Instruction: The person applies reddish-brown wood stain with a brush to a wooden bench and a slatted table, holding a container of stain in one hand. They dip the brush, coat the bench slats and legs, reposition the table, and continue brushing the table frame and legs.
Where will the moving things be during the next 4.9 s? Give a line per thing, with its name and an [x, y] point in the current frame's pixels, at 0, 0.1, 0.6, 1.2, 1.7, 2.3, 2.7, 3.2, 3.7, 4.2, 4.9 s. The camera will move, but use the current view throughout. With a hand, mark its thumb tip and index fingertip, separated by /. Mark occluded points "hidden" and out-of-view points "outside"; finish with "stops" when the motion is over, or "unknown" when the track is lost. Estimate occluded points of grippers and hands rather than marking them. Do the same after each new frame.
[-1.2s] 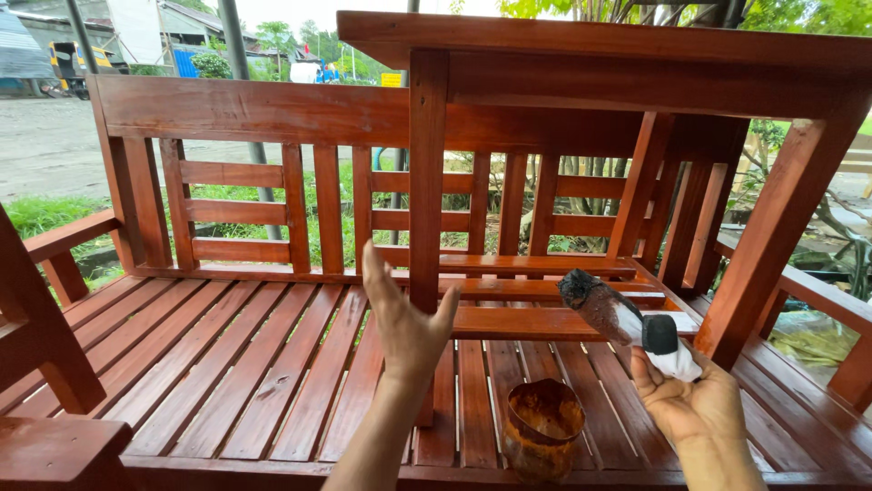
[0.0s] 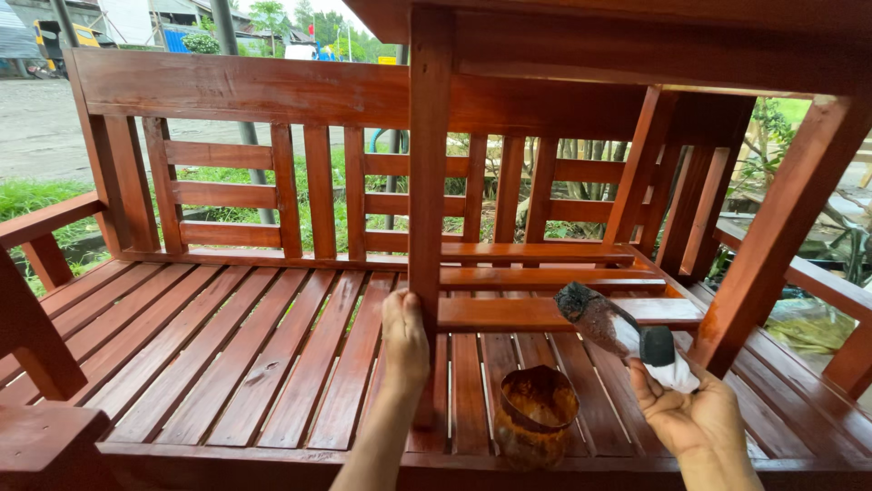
reddish-brown slatted wooden table: [565, 276] [568, 278] [564, 272] [549, 258] stops
paintbrush wrapped in white cloth: [638, 341] [634, 338] [621, 329] [579, 319] [765, 354] [747, 329] [708, 326] [703, 368] [680, 401] [743, 317] [730, 341]
left hand: [409, 292]/[417, 294] [419, 305]/[426, 306] [415, 276]/[420, 281] [417, 227]/[411, 233] stops
right hand: [685, 363]/[659, 348] [682, 356]/[657, 344] [661, 346]/[642, 334] [618, 329]/[599, 321] [798, 368]/[813, 375] [747, 339]/[755, 334] [708, 355]/[696, 349] [691, 413]/[682, 407] [686, 433]/[668, 414] [747, 319]/[750, 312] [733, 343]/[737, 336]

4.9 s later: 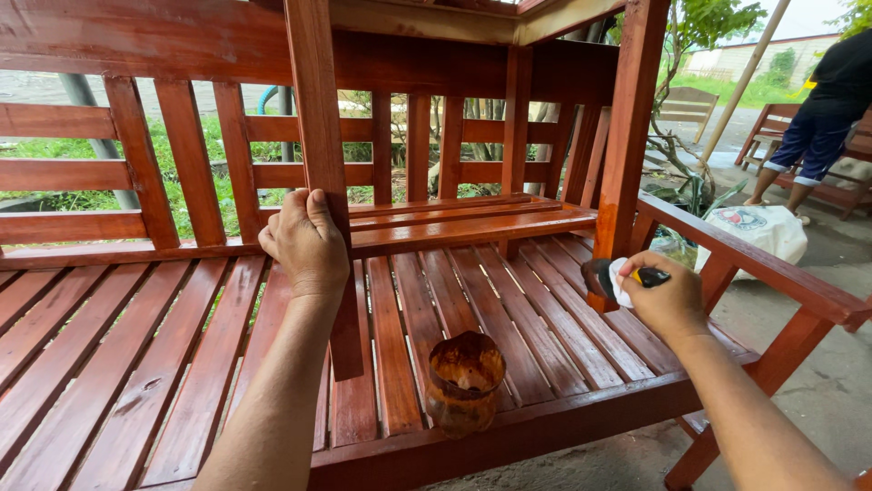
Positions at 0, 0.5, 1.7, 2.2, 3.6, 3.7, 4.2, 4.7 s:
paintbrush wrapped in white cloth: [620, 278] [669, 297] [662, 357] [667, 304] [648, 357] [650, 368] [501, 288] [431, 287]
left hand: [315, 192]/[314, 196] [315, 192]/[315, 193] [310, 193]/[309, 189] [311, 194]/[306, 173] [307, 190]/[293, 157] [307, 190]/[293, 159] [314, 189]/[302, 165] [310, 192]/[298, 169]
right hand: [623, 279]/[625, 273] [677, 291]/[690, 284] [680, 360]/[699, 374] [683, 303]/[698, 311] [667, 358]/[681, 369] [667, 368]/[684, 380] [528, 297]/[519, 291] [459, 286]/[449, 286]

